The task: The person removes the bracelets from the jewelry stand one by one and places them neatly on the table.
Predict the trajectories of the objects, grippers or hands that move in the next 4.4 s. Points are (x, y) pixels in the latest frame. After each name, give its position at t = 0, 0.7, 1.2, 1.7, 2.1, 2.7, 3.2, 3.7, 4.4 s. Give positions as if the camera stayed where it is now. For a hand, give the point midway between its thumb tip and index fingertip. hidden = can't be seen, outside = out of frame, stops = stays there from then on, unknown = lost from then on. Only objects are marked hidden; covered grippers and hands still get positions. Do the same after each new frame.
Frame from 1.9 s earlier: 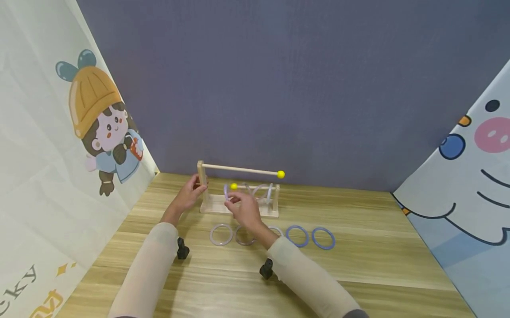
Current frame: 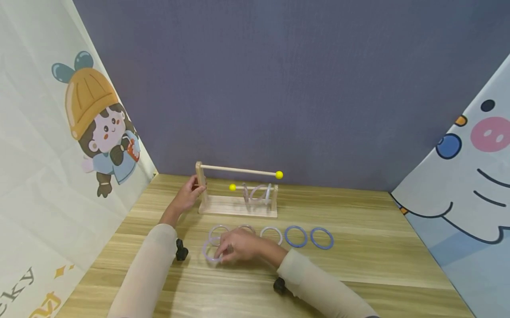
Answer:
lavender bangle: (213, 252) (212, 264) (214, 268) stops
right hand: (219, 264) (218, 279) (221, 284) (222, 283) (222, 280) (221, 254) (228, 230) (238, 209) (247, 198)

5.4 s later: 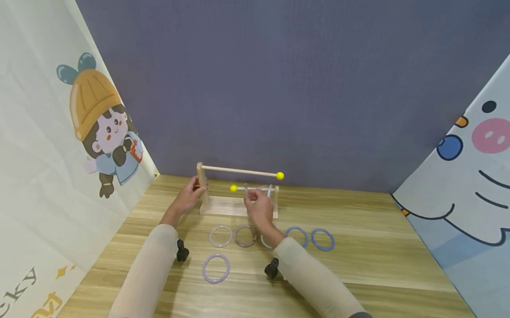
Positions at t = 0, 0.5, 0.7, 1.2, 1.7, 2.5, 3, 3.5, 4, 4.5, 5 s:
gray-brown bangle: (246, 195) (247, 195) (247, 195) (247, 195) (246, 192) (241, 192) (235, 192) (230, 193) (229, 197) (230, 202) (235, 213)
right hand: (247, 197) (247, 197) (247, 197) (246, 196) (245, 194) (240, 195) (234, 194) (229, 195) (228, 201) (230, 208) (235, 222)

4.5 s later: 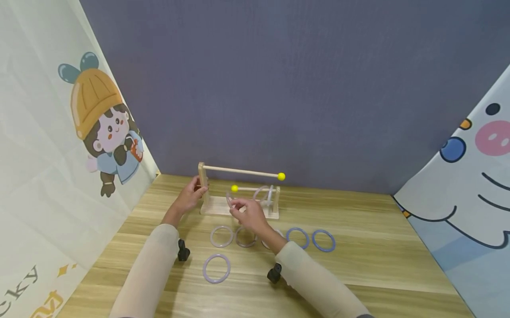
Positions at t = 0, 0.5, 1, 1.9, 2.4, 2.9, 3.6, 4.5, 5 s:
gray-brown bangle: (230, 202) (235, 213) (238, 228) (246, 259) (248, 264) stops
right hand: (231, 209) (236, 223) (240, 241) (249, 271) (252, 278) (253, 282) (252, 274) (253, 215) (255, 207)

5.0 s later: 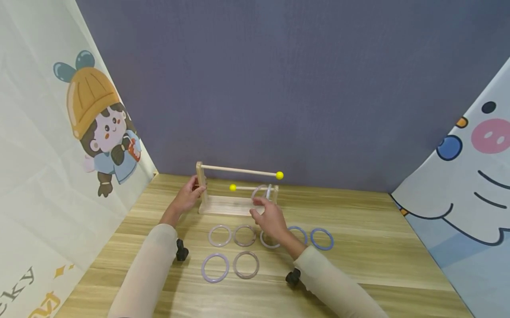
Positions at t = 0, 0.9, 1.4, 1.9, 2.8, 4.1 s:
right hand: (253, 206) (253, 202) (253, 201) (255, 195) (261, 199) (255, 195)

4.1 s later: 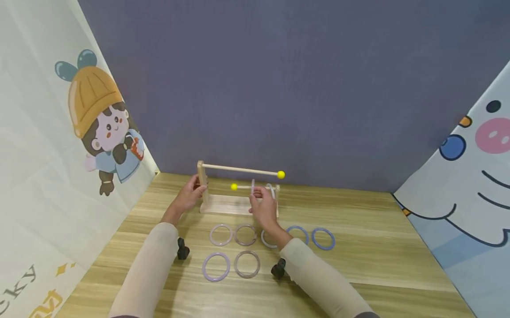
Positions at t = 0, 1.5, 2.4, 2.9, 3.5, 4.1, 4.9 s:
pale pink bangle: (253, 191) (233, 189) (226, 194) (230, 199) (237, 210) (248, 230) (262, 258)
left hand: (206, 182) (205, 181) (205, 183) (206, 183) (205, 182) (205, 192) (205, 197)
right hand: (253, 194) (232, 192) (226, 199) (230, 206) (237, 217) (249, 239) (266, 270)

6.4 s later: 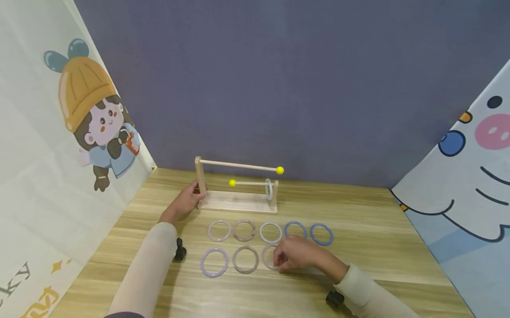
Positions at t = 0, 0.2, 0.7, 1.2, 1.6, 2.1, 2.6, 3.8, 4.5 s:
right hand: (281, 273) (282, 274) (276, 234) (277, 200) (273, 198) (271, 196) (270, 194) (270, 188) (264, 188)

